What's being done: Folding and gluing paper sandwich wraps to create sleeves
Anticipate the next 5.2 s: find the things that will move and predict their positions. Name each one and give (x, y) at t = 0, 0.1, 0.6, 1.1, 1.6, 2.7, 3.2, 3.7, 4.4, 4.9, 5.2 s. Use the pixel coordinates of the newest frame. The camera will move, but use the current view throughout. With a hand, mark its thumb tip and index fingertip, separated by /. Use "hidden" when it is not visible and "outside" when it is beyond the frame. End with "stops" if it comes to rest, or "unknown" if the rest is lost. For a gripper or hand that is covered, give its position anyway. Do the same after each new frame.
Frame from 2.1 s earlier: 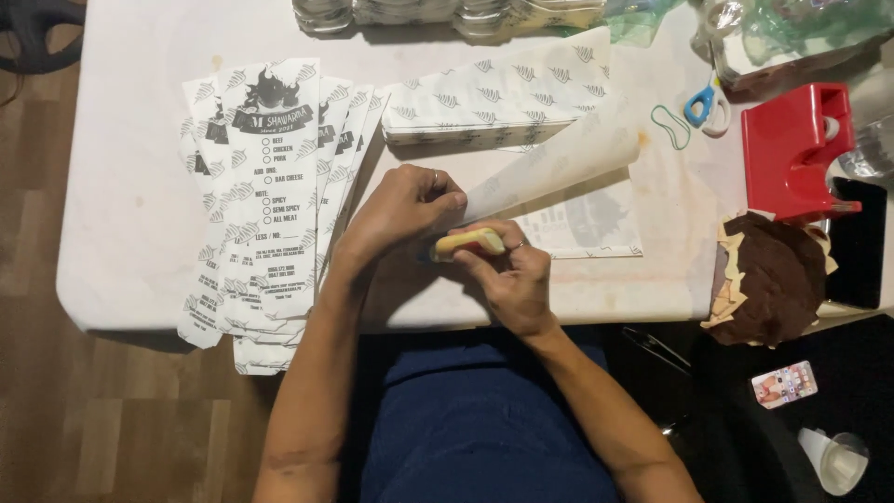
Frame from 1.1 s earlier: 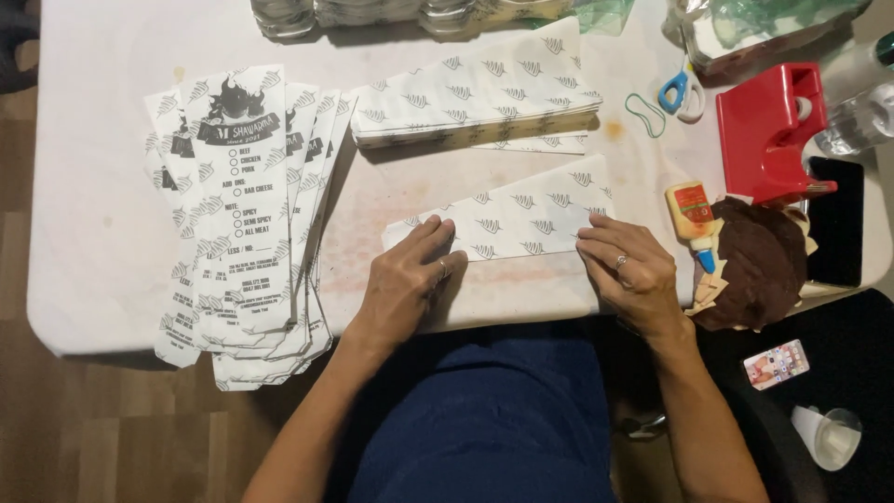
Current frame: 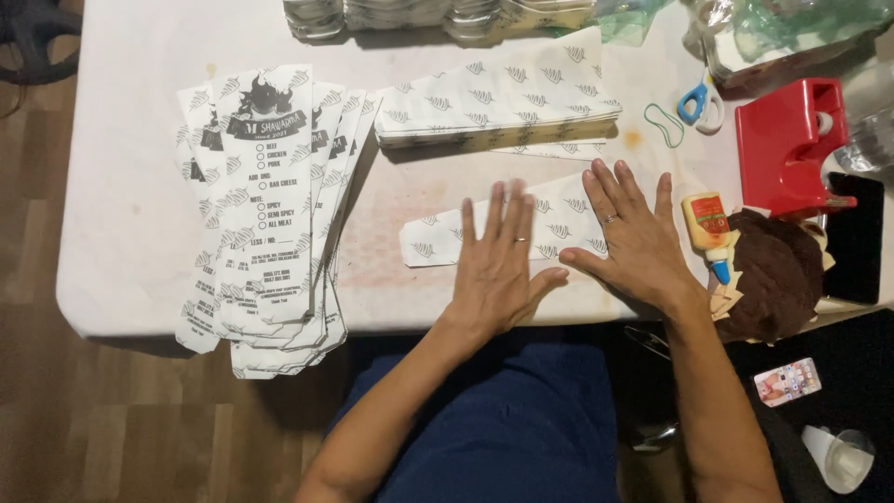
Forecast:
glue bottle with blue nozzle: (708, 229) (708, 229) (708, 229) (708, 229) (702, 218) (695, 251) (676, 254) (488, 262) (699, 225) (702, 237) (702, 237)
printed paper sandwich wrap: (528, 226) (526, 226) (533, 231) (354, 196) (293, 211) stops
printed paper sandwich wrap: (500, 92) (500, 92) (500, 92) (532, 147) (529, 235) (542, 221) (540, 217) (535, 208) (527, 234) stops
left hand: (566, 267)/(528, 201) (545, 280)/(488, 203) (536, 333)/(512, 220) (333, 237)/(300, 182) (382, 233)/(381, 197) (467, 231)/(460, 229) (464, 225)/(461, 230) (457, 211)/(456, 215) (491, 310)/(486, 266) (459, 317)/(472, 272) (454, 318)/(417, 261)
right hand: (558, 255)/(585, 175) (557, 252)/(585, 173) (558, 163)/(576, 108) (565, 173)/(556, 155) (691, 212)/(721, 179) (684, 253)/(717, 242) (676, 252)/(708, 243) (486, 268)/(504, 249) (682, 226)/(713, 195) (573, 318)/(594, 246) (594, 271)/(624, 223)

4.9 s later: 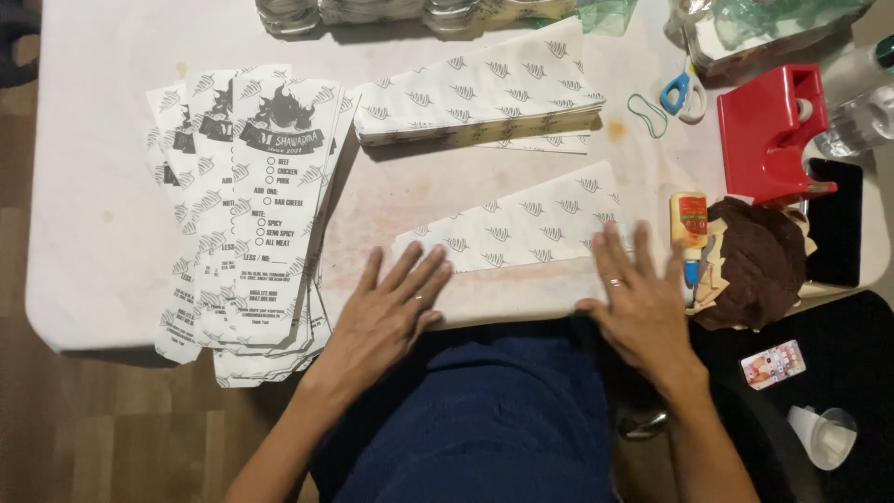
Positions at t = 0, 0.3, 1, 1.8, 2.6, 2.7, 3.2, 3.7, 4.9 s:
glue bottle with blue nozzle: (689, 229) (689, 229) (689, 229) (689, 229) (678, 222) (635, 234) (667, 239) (662, 240) (694, 227)
printed paper sandwich wrap: (508, 231) (511, 231) (525, 270) (253, 209) stops
printed paper sandwich wrap: (481, 87) (481, 87) (481, 87) (496, 217) (519, 211) (523, 211) (526, 208) (529, 205) (510, 219)
left hand: (448, 315)/(460, 269) (443, 316)/(403, 259) (469, 301)/(491, 264) (338, 227)/(326, 187) (464, 236)/(461, 230) (455, 229)/(453, 222) (458, 211)/(450, 210) (454, 209)/(448, 209) (475, 255)/(479, 226)
right hand: (562, 312)/(582, 239) (582, 264)/(611, 215) (611, 146)/(628, 120) (557, 240)/(545, 214) (681, 227)/(709, 209) (643, 240)/(671, 217) (656, 242)/(681, 227) (661, 236)/(686, 226) (685, 210)/(711, 186)

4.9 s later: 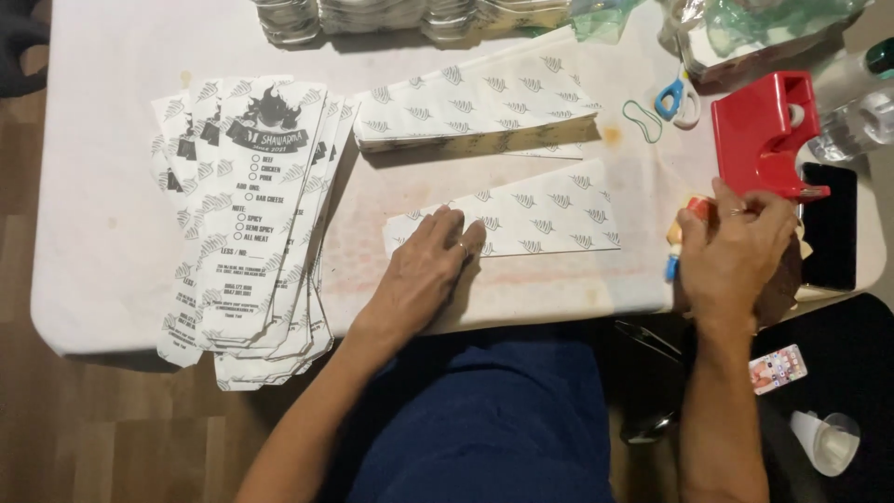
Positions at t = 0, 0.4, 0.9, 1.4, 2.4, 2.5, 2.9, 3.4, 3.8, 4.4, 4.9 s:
printed paper sandwich wrap: (507, 219) (506, 218) (505, 215) (504, 216) (504, 218) (506, 221) (506, 217) (504, 219) (511, 250) (255, 176) (272, 215)
printed paper sandwich wrap: (479, 99) (479, 99) (479, 99) (479, 99) (479, 99) (479, 99) (479, 99) (479, 99) (479, 99) (479, 114) (517, 212)
left hand: (473, 255)/(478, 227) (499, 269)/(496, 227) (501, 271)/(492, 219) (499, 273)/(490, 226) (545, 241)/(536, 201) (529, 234)/(522, 196) (414, 249)/(400, 208) (489, 269)/(469, 216) (499, 335)/(481, 242) (238, 248)/(193, 216) (452, 244)/(452, 220)
right hand: (681, 212)/(706, 187) (524, 281)/(516, 243) (523, 282)/(514, 238) (523, 280)/(515, 240) (534, 246)/(551, 170) (536, 245)/(552, 169) (535, 242)/(554, 167) (475, 292)/(481, 198) (581, 192)/(621, 145) (524, 158)/(512, 122) (644, 216)/(663, 183)

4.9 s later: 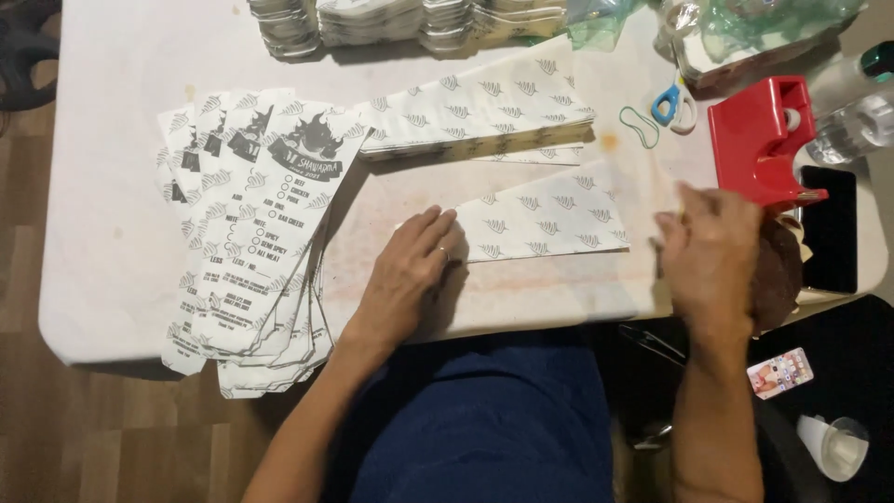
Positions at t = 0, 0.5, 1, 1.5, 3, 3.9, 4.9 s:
glue bottle with blue nozzle: (695, 233) (695, 231) (711, 224) (581, 240) (455, 256) (684, 232) (684, 232)
left hand: (453, 253)/(453, 230) (459, 260)/(455, 240) (447, 247)/(455, 246) (442, 221)/(438, 219) (440, 213)/(435, 216) (439, 264)/(445, 265) (439, 259)/(443, 256)
right hand: (644, 223)/(662, 191) (671, 231)/(703, 211) (708, 225)/(745, 210) (574, 246)/(596, 229) (454, 264)/(467, 248) (590, 250)/(582, 244) (582, 246)/(580, 244)

